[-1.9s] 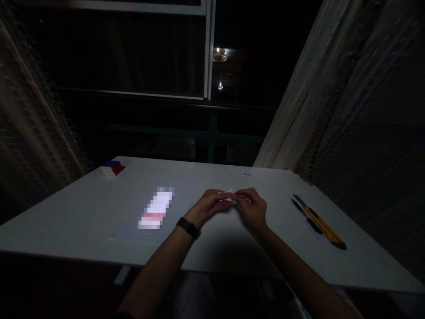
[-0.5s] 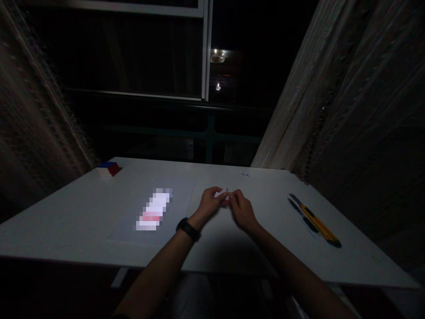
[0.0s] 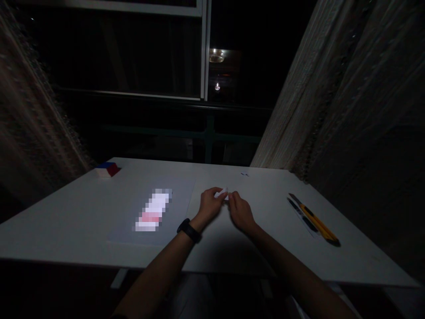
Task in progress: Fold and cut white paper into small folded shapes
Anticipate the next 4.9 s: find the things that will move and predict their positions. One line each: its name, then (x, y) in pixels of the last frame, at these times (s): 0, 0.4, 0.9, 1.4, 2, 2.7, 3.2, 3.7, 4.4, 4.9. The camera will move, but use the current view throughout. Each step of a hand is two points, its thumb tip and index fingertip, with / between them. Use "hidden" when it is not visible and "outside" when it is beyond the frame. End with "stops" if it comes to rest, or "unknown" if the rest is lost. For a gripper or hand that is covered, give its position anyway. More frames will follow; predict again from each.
right hand: (231, 196)/(229, 201) (232, 195)/(232, 203) (232, 195)/(231, 203) (224, 201)/(227, 200) (225, 200)/(230, 201) (225, 200)/(227, 202) (227, 196)/(229, 207) (225, 200)/(228, 207) (242, 186)/(232, 194) (229, 195)/(230, 197)

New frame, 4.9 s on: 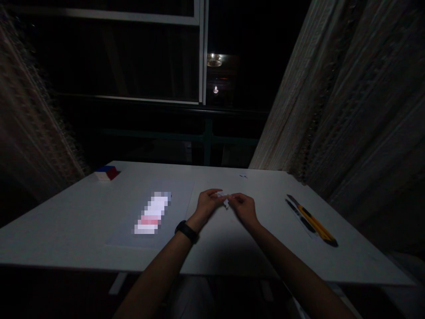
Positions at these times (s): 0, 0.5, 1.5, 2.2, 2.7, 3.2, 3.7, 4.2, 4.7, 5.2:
left hand: (227, 198)/(222, 192) (230, 200)/(224, 196) (228, 196)/(220, 202) (231, 201)/(229, 199) (227, 195)/(225, 196) (228, 195)/(226, 196) (226, 200)/(223, 189) (226, 201)/(223, 190) (226, 202)/(224, 193) (224, 203)/(223, 196)

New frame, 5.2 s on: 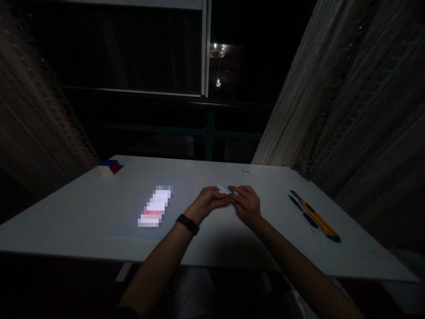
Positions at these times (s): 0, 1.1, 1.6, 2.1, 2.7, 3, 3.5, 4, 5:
left hand: (226, 197)/(225, 190) (225, 195)/(225, 192) (228, 191)/(224, 191) (229, 189)/(223, 190) (229, 188)/(224, 192) (229, 190)/(225, 192) (226, 189)/(223, 184) (228, 187)/(224, 188) (229, 191)/(226, 187)
right hand: (235, 197)/(226, 197) (235, 197)/(226, 196) (233, 196)/(229, 194) (229, 190)/(229, 201) (231, 190)/(229, 198) (231, 190)/(230, 197) (228, 192)/(228, 199) (229, 190)/(230, 198) (225, 197)/(232, 202)

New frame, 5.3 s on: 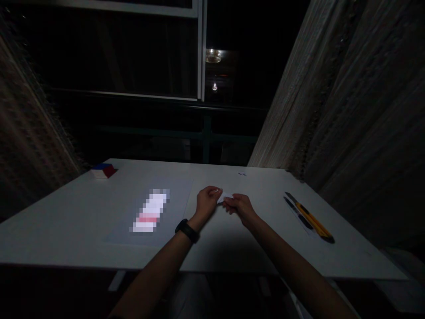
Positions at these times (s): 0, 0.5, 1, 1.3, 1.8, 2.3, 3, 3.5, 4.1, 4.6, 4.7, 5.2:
left hand: (222, 191)/(220, 191) (225, 192)/(223, 191) (226, 193)/(222, 192) (222, 190)/(218, 191) (226, 195)/(221, 189) (224, 197)/(219, 189) (227, 194)/(224, 193) (229, 194)/(227, 195) (230, 201)/(225, 194) (230, 201)/(226, 196) stops
right hand: (224, 199)/(226, 203) (223, 201)/(225, 203) (224, 200)/(226, 201) (230, 197)/(231, 186) (228, 196)/(227, 193) (228, 196)/(224, 196) (230, 196)/(226, 194) (231, 194)/(229, 195) stops

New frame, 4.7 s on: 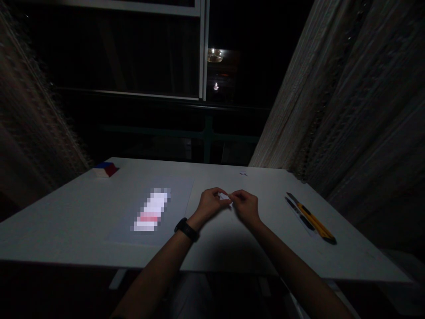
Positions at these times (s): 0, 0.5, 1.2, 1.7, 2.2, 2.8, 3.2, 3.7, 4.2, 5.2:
left hand: (232, 202)/(227, 196) (230, 201)/(227, 198) (229, 199)/(226, 196) (231, 200)/(225, 195) (231, 199)/(224, 193) (230, 198)/(226, 193) (229, 195)/(224, 192) (230, 196)/(225, 196) (227, 191)/(224, 198) (225, 189)/(221, 194)

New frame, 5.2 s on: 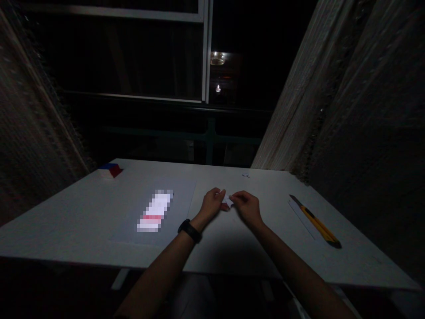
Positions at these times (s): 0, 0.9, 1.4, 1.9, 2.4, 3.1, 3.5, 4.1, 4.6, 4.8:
left hand: (227, 191)/(224, 195) (230, 196)/(228, 198) (231, 199)/(229, 197) (232, 203)/(229, 197) (233, 203)/(228, 198) (231, 204)/(227, 196) (232, 204)/(227, 198) (227, 195)/(226, 198) (230, 195)/(229, 203) (227, 192)/(226, 200)

